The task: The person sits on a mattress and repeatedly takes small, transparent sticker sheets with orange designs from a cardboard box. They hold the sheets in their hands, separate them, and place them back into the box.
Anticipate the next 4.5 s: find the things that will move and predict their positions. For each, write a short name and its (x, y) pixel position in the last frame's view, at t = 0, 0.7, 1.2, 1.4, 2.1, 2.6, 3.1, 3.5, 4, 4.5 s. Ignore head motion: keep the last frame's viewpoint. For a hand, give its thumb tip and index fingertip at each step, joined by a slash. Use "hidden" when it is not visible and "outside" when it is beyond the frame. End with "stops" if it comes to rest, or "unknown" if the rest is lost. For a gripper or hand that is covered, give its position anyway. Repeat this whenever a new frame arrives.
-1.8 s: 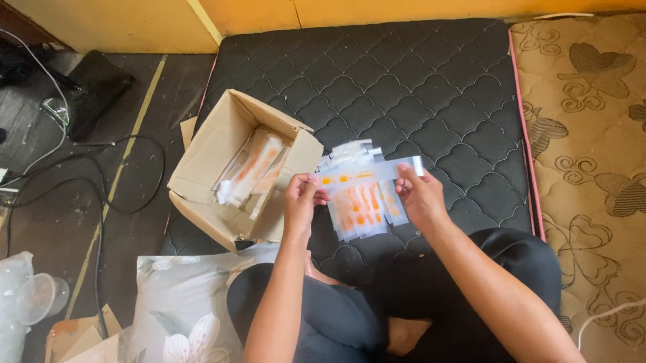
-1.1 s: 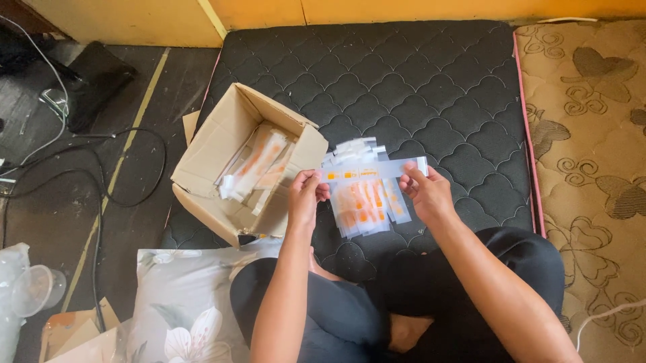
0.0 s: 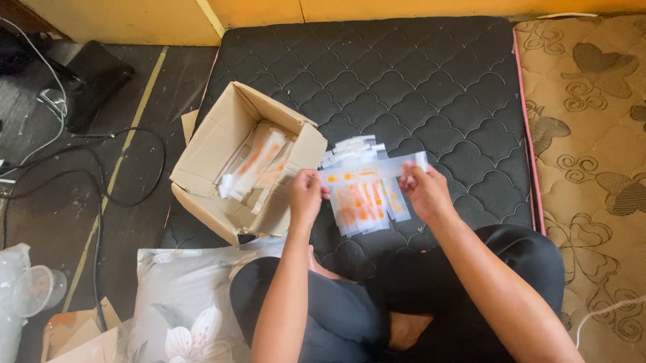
clear plastic sleeve with orange print: (371, 169) (372, 220) (349, 209) (349, 202) (347, 197) (355, 193) (370, 191) (360, 196) (346, 214) (345, 215)
left hand: (317, 178)/(320, 175) (362, 191)/(364, 194) (332, 174)/(334, 176) (333, 166)/(335, 166) (330, 166)/(332, 166) (345, 177)/(344, 179) (353, 190)/(360, 182) (350, 179)/(351, 182) (333, 172)/(335, 173) (333, 173)/(335, 172)
right hand: (405, 165)/(407, 165) (368, 193)/(370, 181) (358, 229)/(359, 222) (353, 235)/(356, 230) (356, 240)/(350, 231) (361, 212)/(359, 208) (391, 175)/(370, 177) (372, 190)/(358, 191) (359, 229)/(354, 243) (360, 239)/(356, 253)

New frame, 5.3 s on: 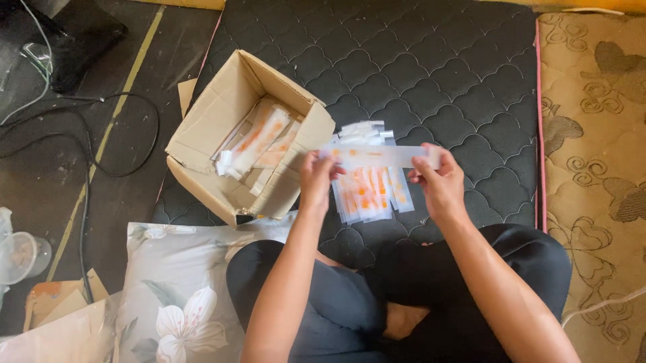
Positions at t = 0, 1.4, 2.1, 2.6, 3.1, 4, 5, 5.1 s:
clear plastic sleeve with orange print: (378, 156) (379, 158) (376, 159) (390, 181) (373, 203) (357, 202) (374, 154) (390, 157)
left hand: (335, 159)/(329, 153) (326, 165)/(329, 166) (324, 165)/(324, 164) (361, 206)/(362, 197) (363, 171)/(363, 169) (345, 163)/(345, 163) (330, 158)/(328, 156) (352, 167)/(346, 165)
right hand: (414, 160)/(424, 148) (420, 157)/(419, 157) (415, 157)/(414, 159) (409, 163)/(406, 156) (369, 198)/(373, 190) (360, 242)/(356, 236) (413, 164)/(410, 161) (425, 155)/(421, 167)

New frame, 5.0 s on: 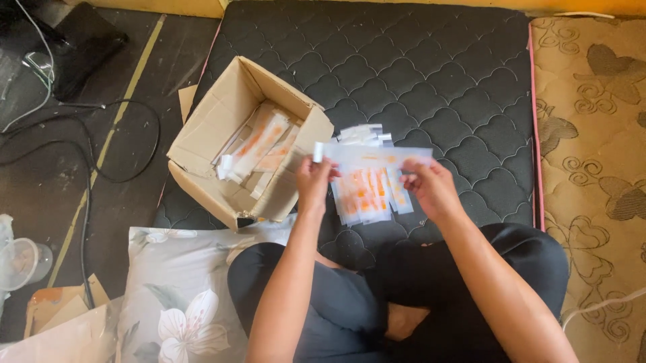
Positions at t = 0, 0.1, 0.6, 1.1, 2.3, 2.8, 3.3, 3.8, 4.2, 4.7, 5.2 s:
clear plastic sleeve with orange print: (372, 156) (388, 159) (404, 172) (375, 162) (373, 160) (386, 197) (372, 203) (355, 199) (357, 200) (357, 201) (379, 188)
left hand: (329, 160)/(327, 159) (351, 169)/(345, 167) (377, 180)/(375, 181) (328, 167)/(330, 157) (326, 167)/(329, 162) (376, 189)/(377, 178) (345, 165)/(347, 166) (333, 159)/(334, 156) (337, 159)/(337, 156) (336, 159)/(337, 156) (368, 197)/(369, 196)
right hand: (411, 166)/(408, 162) (422, 157)/(419, 168) (388, 179)/(392, 185) (417, 159)/(418, 159) (421, 159)/(420, 157) (390, 172)/(390, 167) (368, 200)/(368, 198) (365, 229)/(366, 231) (364, 233)/(367, 236) (365, 234)/(366, 236) (382, 189)/(381, 184)

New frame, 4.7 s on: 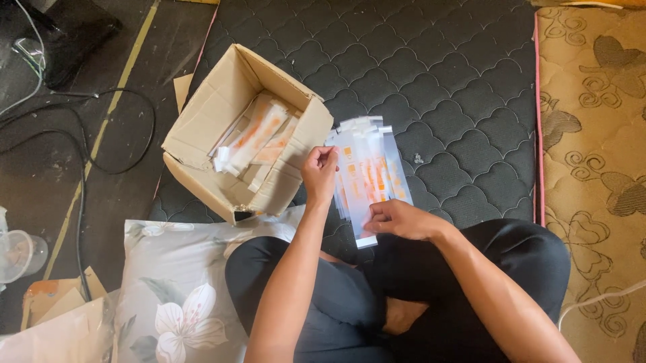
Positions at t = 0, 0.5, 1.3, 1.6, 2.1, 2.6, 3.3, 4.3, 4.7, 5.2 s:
clear plastic sleeve with orange print: (356, 196) (379, 182) (363, 189) (352, 184) (353, 186) (354, 180) (356, 179) hidden hidden hidden
clear plastic sleeve with orange print: (274, 147) (274, 147) (274, 147) (274, 147) (274, 147) (274, 147) (274, 147) (274, 147) (274, 147) (281, 163)
left hand: (336, 152)/(336, 149) (367, 191)/(368, 190) (348, 154)/(347, 157) (339, 152)/(339, 153) (342, 153)/(341, 153) (337, 158)/(336, 157) (350, 176)/(334, 157) (259, 168)/(258, 166) (277, 171)/(269, 167) (268, 178)/(266, 175)
right hand: (364, 230)/(365, 231) (382, 184)/(382, 179) (380, 181)/(363, 195) (368, 205)/(362, 224) (367, 216)/(364, 235) (365, 215)/(360, 224) (371, 230)/(366, 212) (255, 159)/(258, 160) (299, 157)/(293, 143) (297, 153)/(297, 152)

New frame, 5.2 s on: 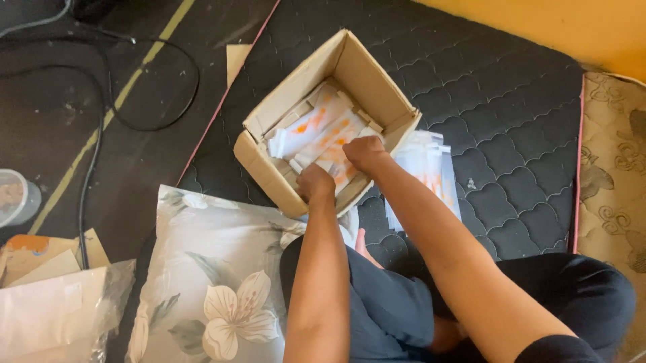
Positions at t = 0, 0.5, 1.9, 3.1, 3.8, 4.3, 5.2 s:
clear plastic sleeve with orange print: (346, 166) (345, 161) (485, 238) (472, 198) (476, 201) (472, 201) (490, 224)
left hand: (323, 178)/(319, 174) (316, 156)/(305, 147) (450, 210)/(443, 205) (414, 193)/(412, 194) (411, 194)/(410, 193) (406, 193)/(404, 194) (481, 225)/(471, 215)
right hand: (359, 158)/(356, 158) (351, 144)/(349, 152) (456, 217)/(452, 215) (512, 204)/(503, 199) (509, 209)/(507, 205) (508, 209)/(506, 205) (489, 207)/(490, 199)

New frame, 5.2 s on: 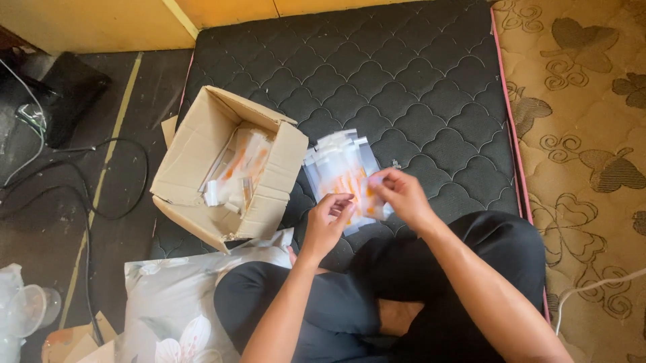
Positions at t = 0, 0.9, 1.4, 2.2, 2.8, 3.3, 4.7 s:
clear plastic sleeve with orange print: (363, 202) (334, 212) (335, 213) (336, 212) (361, 165) (382, 182) (355, 168)
left hand: (355, 206)/(352, 198) (321, 170)/(321, 172) (321, 172)/(320, 173) (321, 172)/(320, 173) (326, 178)/(319, 177) (352, 185)/(356, 195) (306, 174)/(307, 171)
right hand: (371, 185)/(370, 177) (349, 250)/(340, 242) (346, 251)/(338, 242) (346, 251)/(341, 243) (405, 157)/(385, 165) (359, 183)/(366, 190) (387, 161)/(390, 160)

